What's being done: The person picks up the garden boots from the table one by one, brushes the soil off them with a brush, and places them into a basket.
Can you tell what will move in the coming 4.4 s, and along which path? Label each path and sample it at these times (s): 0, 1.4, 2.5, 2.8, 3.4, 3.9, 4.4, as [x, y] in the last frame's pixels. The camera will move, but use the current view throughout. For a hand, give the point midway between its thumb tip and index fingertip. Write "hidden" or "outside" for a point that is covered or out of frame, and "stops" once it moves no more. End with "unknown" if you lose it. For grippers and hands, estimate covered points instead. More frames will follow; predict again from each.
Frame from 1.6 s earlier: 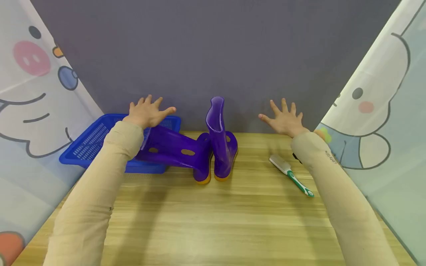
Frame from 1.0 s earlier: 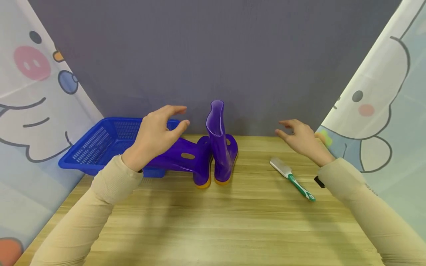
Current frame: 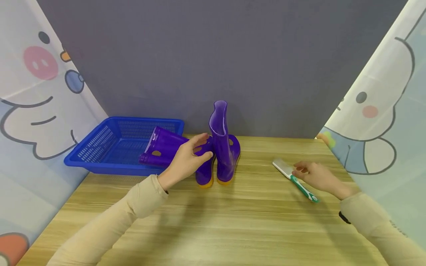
purple rubber boot with orange sole: [224, 149] [224, 149] [233, 143] [249, 145] [240, 156] [259, 149] [253, 151]
white and green scrub brush: [294, 178] [293, 178] [303, 169] [312, 166] [298, 168] [308, 161] [307, 161]
left hand: [209, 143] [217, 133] [236, 121] [244, 118] [219, 138] [255, 118] [241, 138]
right hand: [297, 171] [299, 186] [310, 177] [318, 171] [303, 173] [314, 166] [312, 166]

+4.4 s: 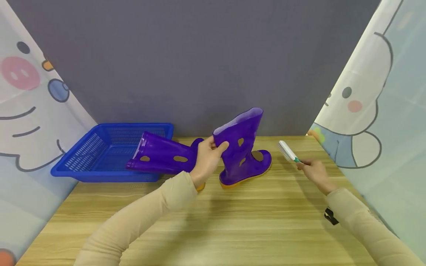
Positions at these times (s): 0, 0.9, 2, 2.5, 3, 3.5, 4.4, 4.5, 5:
purple rubber boot with orange sole: [239, 151] [226, 154] [223, 149] [224, 151] stops
white and green scrub brush: [296, 159] [283, 156] [274, 151] [244, 149] [237, 152] [241, 153] [239, 150] [240, 151] [245, 153]
left hand: [227, 139] [203, 154] [193, 144] [198, 145] stops
right hand: [301, 163] [289, 160] [278, 155] [248, 154] [240, 156] [244, 157] [242, 153] [243, 155] [248, 157]

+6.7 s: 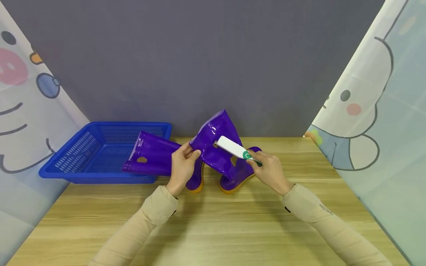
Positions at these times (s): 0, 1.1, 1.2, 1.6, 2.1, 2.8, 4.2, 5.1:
white and green scrub brush: [244, 154] [242, 154] [242, 154] [244, 155] [243, 152] [243, 155] [250, 153] [255, 154]
right hand: [248, 158] [245, 158] [246, 159] [247, 160] [248, 158] [248, 163] [255, 159] [262, 160]

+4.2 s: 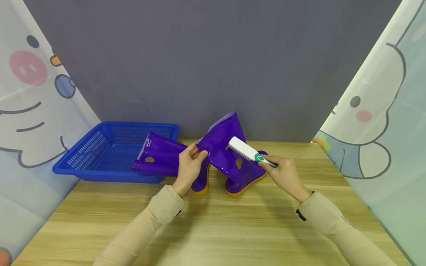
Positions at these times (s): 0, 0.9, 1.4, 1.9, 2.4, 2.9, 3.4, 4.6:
white and green scrub brush: [256, 156] [261, 158] [255, 154] [268, 163] [274, 158] [272, 161] [256, 167] [262, 166]
right hand: [261, 162] [268, 164] [261, 160] [276, 170] [282, 164] [276, 170] [261, 174] [267, 174]

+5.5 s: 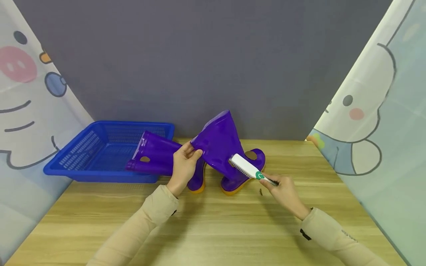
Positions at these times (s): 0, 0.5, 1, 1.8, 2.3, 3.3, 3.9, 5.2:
white and green scrub brush: [256, 173] [263, 166] [255, 168] [259, 164] [256, 172] [258, 163] [256, 174] [257, 175]
right hand: [263, 181] [270, 174] [261, 175] [264, 172] [261, 179] [264, 171] [260, 182] [261, 183]

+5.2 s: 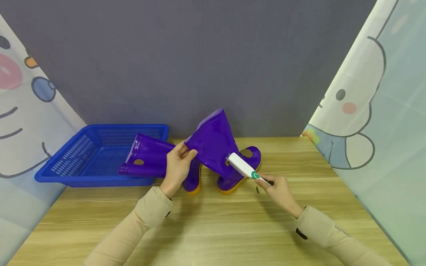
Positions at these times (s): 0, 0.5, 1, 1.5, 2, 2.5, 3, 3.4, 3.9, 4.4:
white and green scrub brush: [252, 173] [258, 171] [249, 174] [252, 178] [257, 174] [250, 170] [254, 175] [257, 176] [263, 179] [250, 163]
right hand: [257, 181] [264, 180] [255, 183] [259, 187] [265, 182] [257, 177] [259, 184] [263, 185] [271, 186] [257, 171]

